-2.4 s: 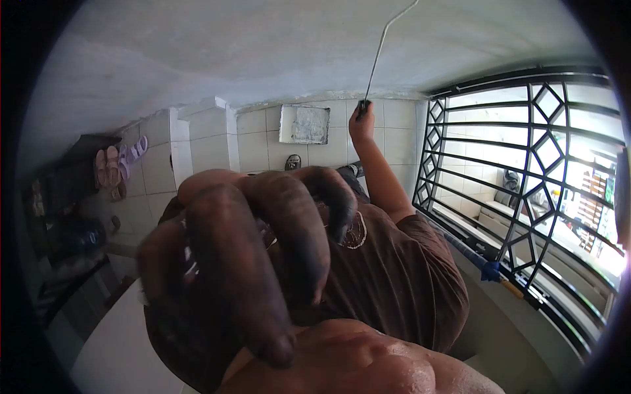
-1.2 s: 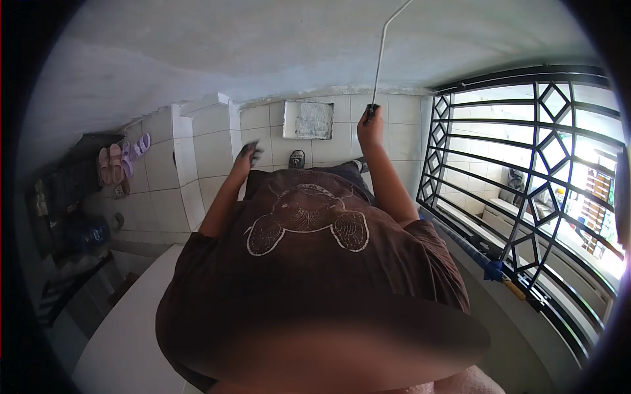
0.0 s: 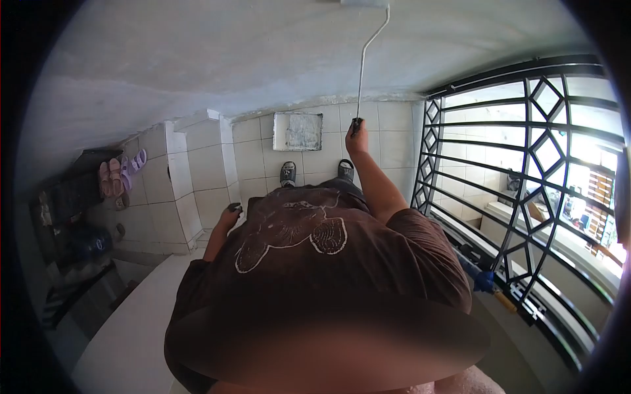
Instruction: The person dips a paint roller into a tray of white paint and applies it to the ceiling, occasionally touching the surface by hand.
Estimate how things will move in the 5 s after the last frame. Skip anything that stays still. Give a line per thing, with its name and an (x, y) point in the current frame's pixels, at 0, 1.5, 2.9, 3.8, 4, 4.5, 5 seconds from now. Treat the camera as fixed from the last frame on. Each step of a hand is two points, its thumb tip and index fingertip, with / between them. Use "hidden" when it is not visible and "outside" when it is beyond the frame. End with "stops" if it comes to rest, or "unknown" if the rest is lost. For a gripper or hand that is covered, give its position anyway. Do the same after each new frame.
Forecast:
long-handled paint roller: (362, 67) (362, 57) (378, 109) (450, 96) (473, 82) (442, 33) outside
left hand: (241, 208)/(240, 203) (294, 223)/(290, 218) (298, 222)/(294, 218) (297, 199)/(294, 195) (296, 195)/(293, 191) (288, 199)/(285, 195) (289, 208)/(285, 205)
right hand: (353, 125)/(358, 122) (361, 111)/(360, 103) (381, 140)/(380, 144) (447, 158)/(443, 158) (457, 148)/(453, 140) (427, 96)/(420, 90) (392, 66)/(385, 59)

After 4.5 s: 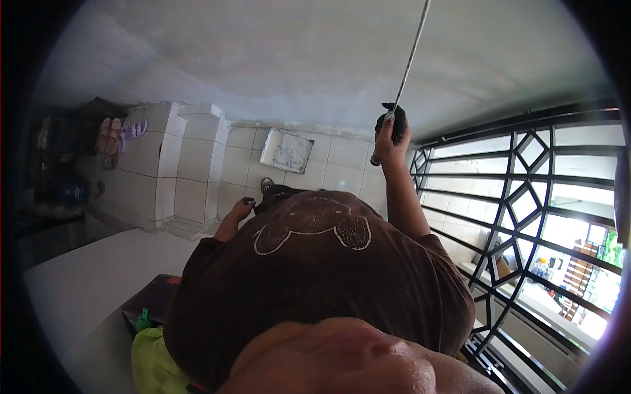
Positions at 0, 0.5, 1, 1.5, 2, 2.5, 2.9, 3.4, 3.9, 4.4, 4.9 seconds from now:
long-handled paint roller: (411, 59) (385, 19) outside (429, 5) (395, 68) (410, 70) (416, 13) (365, 129) (431, 109) (452, 72) (404, 134)
left hand: (254, 203)/(253, 199) (253, 212)/(251, 208) (259, 210)/(256, 204) (260, 222)/(257, 215) (264, 204)/(262, 199) (264, 210)/(259, 208) (277, 178)/(275, 175) (230, 196)/(229, 194) (240, 163)/(240, 159) (257, 187)/(256, 184) (273, 217)/(269, 213)
right hand: (388, 116)/(383, 110) (356, 81)/(351, 75) (329, 51)/(327, 42) (387, 63)/(385, 62) (373, 130)/(373, 125) (388, 143)/(386, 139) (392, 63)/(394, 54) (354, 179)/(353, 178) (385, 151)/(384, 150) (419, 119)/(418, 119) (396, 182)/(395, 181)

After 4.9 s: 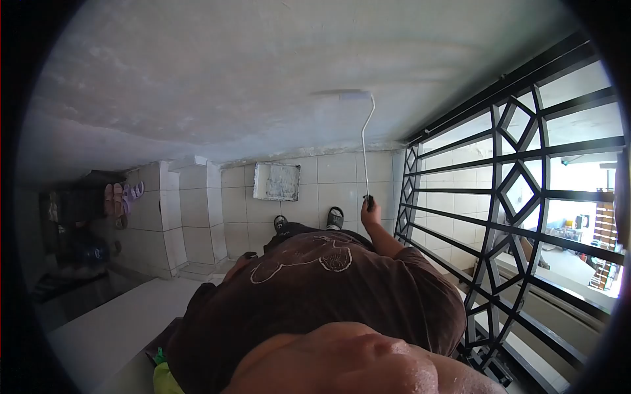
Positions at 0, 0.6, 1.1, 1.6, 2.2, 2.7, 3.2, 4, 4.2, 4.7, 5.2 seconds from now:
long-handled paint roller: (364, 148) (347, 47) (356, 89) (373, 153) (346, 43) (338, 134) (317, 162) (331, 225) (315, 215) (318, 230) (319, 224)
left hand: (257, 257)/(255, 252) (265, 234)/(263, 229) (260, 252)/(258, 247) (266, 243)/(264, 239) (259, 237)/(256, 232) (226, 240)/(226, 239) (218, 229)/(220, 229) (212, 249)/(213, 247) (216, 245)/(218, 243) (218, 247)/(220, 245) (210, 240)/(214, 238)
right hand: (366, 201)/(365, 199) (345, 125)/(342, 116) (356, 153)/(358, 149) (377, 208)/(379, 205) (331, 127)/(332, 124) (329, 189)/(333, 187) (311, 216)/(316, 216) (336, 251)/(337, 249) (319, 244)/(320, 242) (326, 248)/(331, 246) (329, 239)/(331, 242)

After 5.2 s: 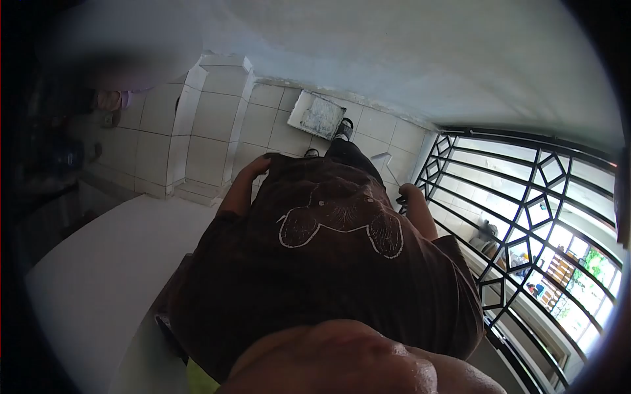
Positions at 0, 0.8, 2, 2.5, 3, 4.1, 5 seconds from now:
long-handled paint roller: (392, 174) (353, 131) (313, 115) (324, 112) (346, 92) (291, 82) (289, 78)
left hand: (279, 158)/(279, 156) (275, 232)/(296, 209) (277, 166)/(284, 169) (278, 161)/(280, 164) (244, 154)/(245, 155) (189, 122)/(191, 121) (180, 135)/(182, 132)
right hand: (400, 192)/(398, 195) (374, 147)/(376, 150) (327, 124)/(329, 124) (344, 120)/(347, 121) (371, 105)/(377, 106) (280, 140)/(285, 137) (275, 132)/(281, 129)

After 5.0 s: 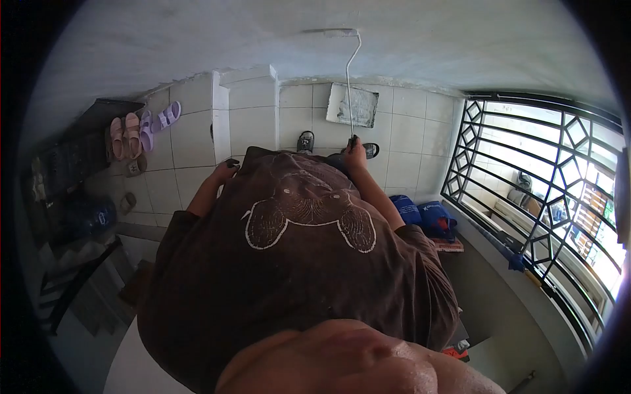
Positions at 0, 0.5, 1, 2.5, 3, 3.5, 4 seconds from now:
long-handled paint roller: (349, 87) (349, 85) (348, 75) (337, 70) (338, 83) (352, 51) (340, 89)
left hand: (239, 168)/(237, 163) (240, 170)/(239, 164) (240, 163)/(239, 159) (229, 174)/(229, 169) (236, 175)/(236, 170) (238, 168)/(240, 164) (233, 181)/(234, 176)
right hand: (350, 145)/(354, 141) (348, 145)/(351, 142) (343, 137)/(348, 131) (334, 128)/(342, 123) (334, 142)/(340, 137) (334, 108)/(344, 100) (336, 140)/(343, 135)

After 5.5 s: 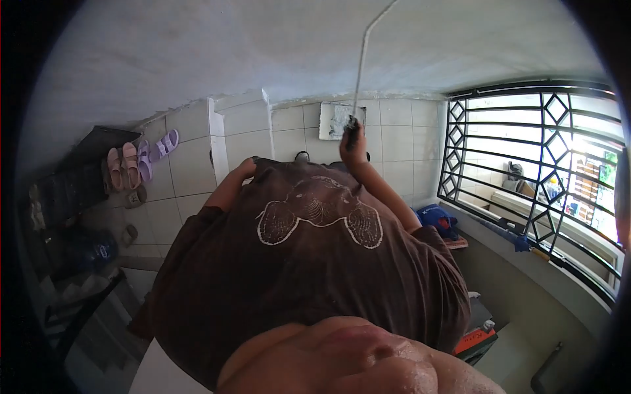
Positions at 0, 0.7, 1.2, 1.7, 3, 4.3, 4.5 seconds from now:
long-handled paint roller: (362, 61) (327, 80) (323, 103) (355, 143) (427, 167) (452, 146) (458, 135)
left hand: (265, 168)/(263, 166) (249, 191)/(245, 188) (252, 180)/(250, 178) (258, 183)/(255, 181) (377, 126)/(372, 121) (370, 93)/(365, 94) (386, 94)/(382, 97)
right hand: (346, 132)/(352, 120) (324, 143)/(332, 135) (326, 158)/(330, 151) (355, 168)/(356, 169) (421, 187)/(419, 189) (455, 163)/(451, 164) (462, 151)/(460, 154)

